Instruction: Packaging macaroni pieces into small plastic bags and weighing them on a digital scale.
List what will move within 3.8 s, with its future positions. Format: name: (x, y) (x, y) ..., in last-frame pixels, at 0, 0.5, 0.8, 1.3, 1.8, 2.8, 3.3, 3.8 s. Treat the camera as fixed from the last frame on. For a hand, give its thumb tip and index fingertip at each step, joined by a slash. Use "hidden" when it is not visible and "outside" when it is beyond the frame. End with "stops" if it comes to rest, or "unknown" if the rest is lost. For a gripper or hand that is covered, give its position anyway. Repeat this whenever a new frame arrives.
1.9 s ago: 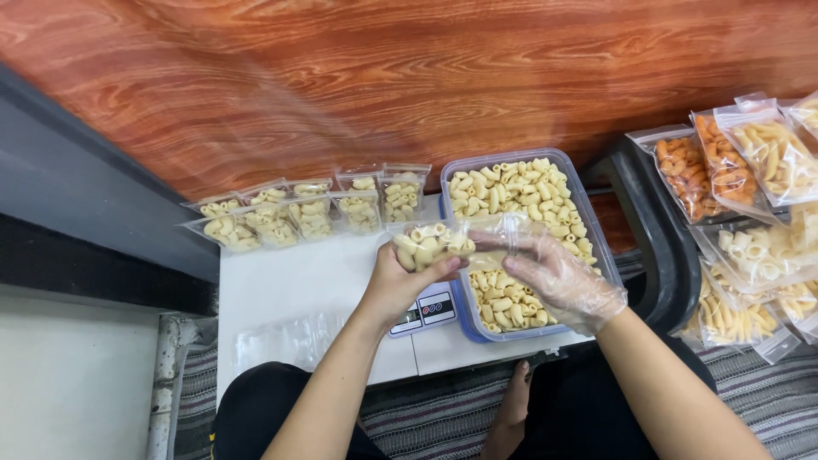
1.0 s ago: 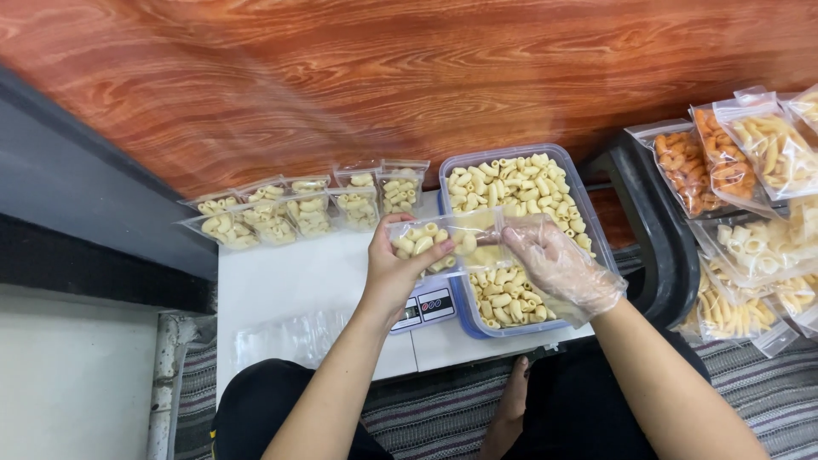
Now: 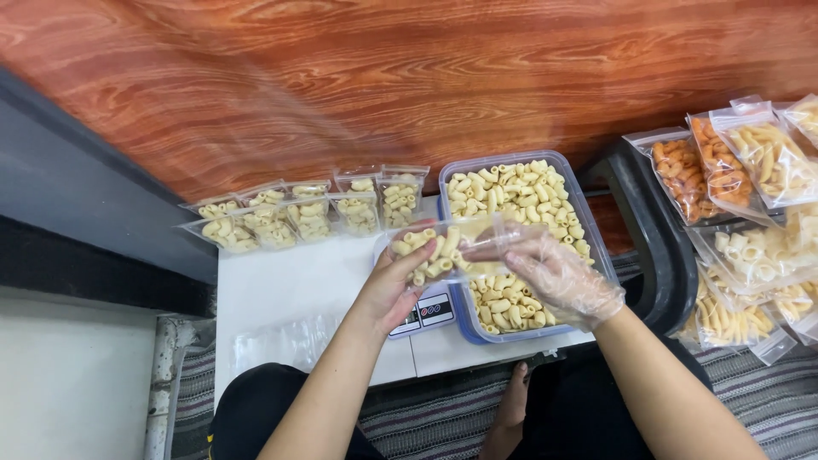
small clear zip bag of macaroni: (441, 250) (439, 256) (435, 258) (429, 247) (428, 247) (421, 262) (421, 259) (417, 235)
left hand: (430, 242)/(431, 223) (441, 250)/(440, 229) (444, 258)/(433, 242) (432, 246)/(425, 231) (428, 242)/(424, 225) (429, 266)/(430, 245) (430, 269)/(430, 241) (434, 259)/(419, 227)
right hand: (508, 249)/(478, 269) (488, 248)/(456, 255) (484, 269)/(445, 261) (487, 258)/(461, 257) (513, 244)/(478, 247) (463, 267)/(447, 271) (462, 266)/(439, 267) (476, 237)/(478, 228)

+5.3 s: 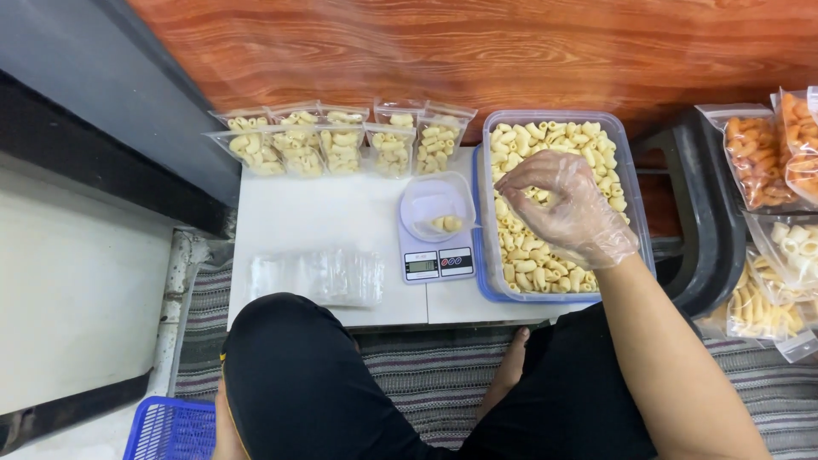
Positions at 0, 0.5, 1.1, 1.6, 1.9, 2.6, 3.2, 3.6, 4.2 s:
small clear zip bag of macaroni: (441, 213) (441, 213) (475, 173) (494, 192) (468, 183) (454, 184) (461, 179) (462, 180) (467, 184)
right hand: (510, 197)/(503, 197) (472, 250)/(458, 230) (503, 174)/(504, 174) (514, 183)/(510, 179) (537, 202)/(531, 193) (500, 228)/(507, 212) (496, 233)/(505, 225) (504, 220)/(500, 218) (494, 216)/(494, 207)

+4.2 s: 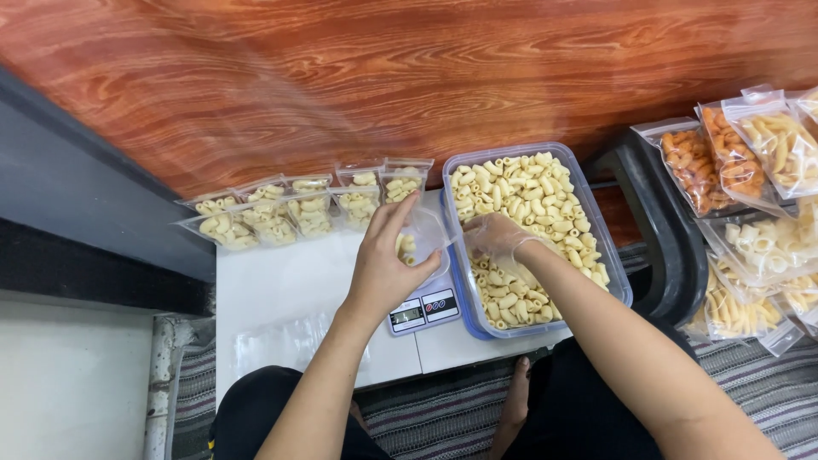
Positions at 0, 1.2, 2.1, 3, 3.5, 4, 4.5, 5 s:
small clear zip bag of macaroni: (419, 236) (423, 243) (461, 260) (458, 254) (445, 249) (447, 259) (448, 281) (447, 291)
small handful of macaroni pieces: hidden (492, 229) (477, 245) (472, 228) hidden hidden hidden hidden
left hand: (438, 256)/(419, 191) (430, 266)/(424, 209) (470, 285)/(466, 228) (480, 275)/(454, 215) (473, 264)/(439, 208) (465, 295)/(456, 266) (466, 278)/(464, 268) (466, 275)/(470, 275)
right hand: (464, 245)/(463, 235) (486, 233)/(484, 223) (494, 259)/(479, 249) (478, 239)/(468, 220) (473, 244)/(460, 237) (485, 250)/(469, 242) (487, 259)/(472, 261) (472, 266)/(454, 263)

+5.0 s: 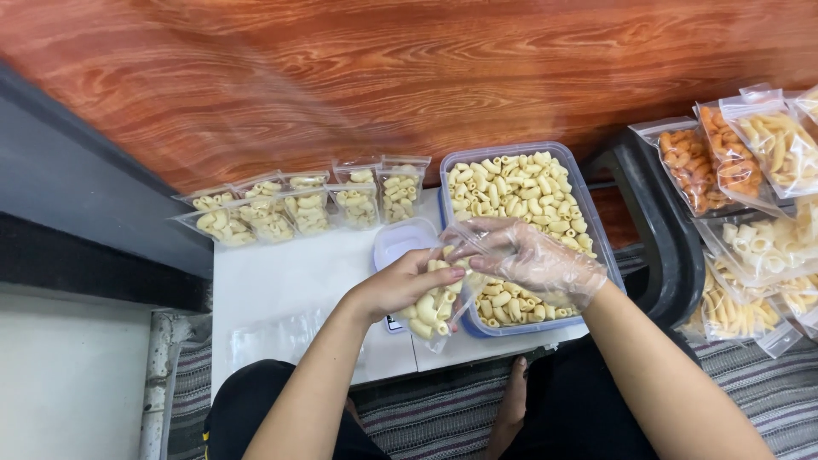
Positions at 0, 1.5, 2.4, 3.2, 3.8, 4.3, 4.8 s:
left hand: (459, 276)/(463, 277) (454, 314)/(453, 285) (465, 313)/(458, 302) (468, 324)/(458, 276) (473, 319)/(460, 282) (470, 309)/(455, 278) (458, 292)/(442, 265)
right hand: (464, 267)/(447, 264) (478, 292)/(472, 302) (472, 306)/(463, 291) (460, 286)/(461, 281) (458, 304)/(458, 295) (457, 267)/(450, 280) (470, 240)/(452, 277)

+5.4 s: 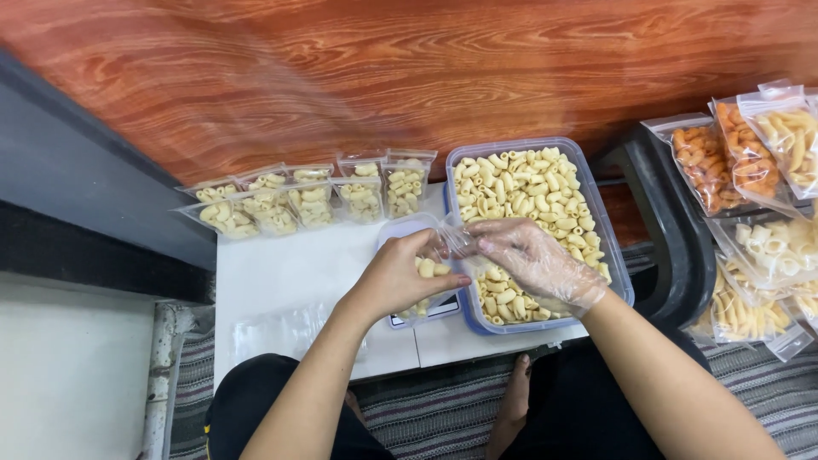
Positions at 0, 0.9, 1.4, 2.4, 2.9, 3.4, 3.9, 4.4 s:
small clear zip bag of macaroni: (432, 266) (431, 242) (420, 243) (412, 265) (411, 263) (433, 229) (429, 239) (414, 250)
left hand: (463, 287)/(444, 256) (458, 265)/(435, 235) (360, 196)/(344, 181) (352, 199)/(348, 184) (379, 208)/(373, 195) (430, 248)/(413, 203) (425, 269)/(416, 248) (412, 273)/(401, 254)
right hand: (469, 245)/(461, 276) (466, 245)/(460, 236) (447, 244)/(438, 241) (446, 259)/(443, 259) (421, 289)/(420, 266) (466, 220)/(456, 224) (534, 168)/(529, 158) (501, 196)/(509, 179)

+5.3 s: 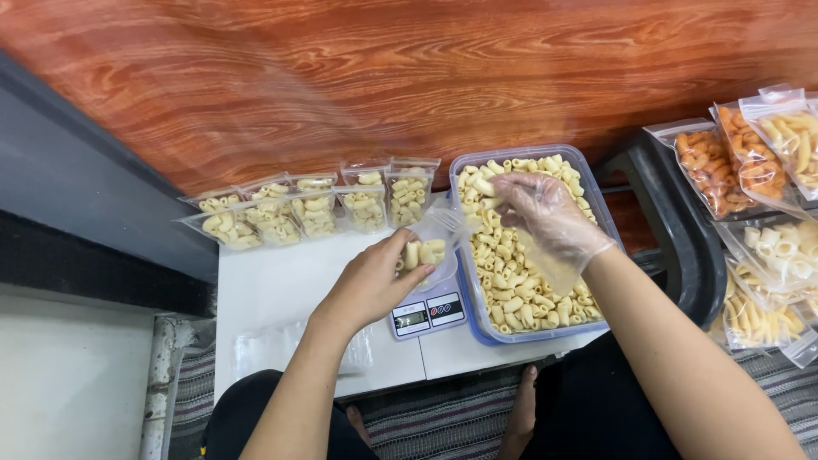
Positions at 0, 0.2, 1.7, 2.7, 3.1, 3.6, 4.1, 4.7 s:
small clear zip bag of macaroni: (429, 244) (434, 247) (428, 252) (430, 265) (430, 262) (424, 257) (428, 233) (418, 277)
left hand: (423, 272)/(415, 245) (428, 274)/(421, 248) (443, 266)/(427, 245) (444, 261)/(436, 253) (450, 265)/(439, 254) (444, 261)/(432, 246) (392, 211)/(373, 189) (393, 214)/(376, 196)
right hand: (498, 187)/(486, 187) (487, 198)/(478, 194) (478, 247)/(457, 243) (471, 251)/(453, 243) (469, 250)/(452, 238) (461, 255)/(447, 250) (465, 217)/(458, 209) (447, 265)/(443, 263)

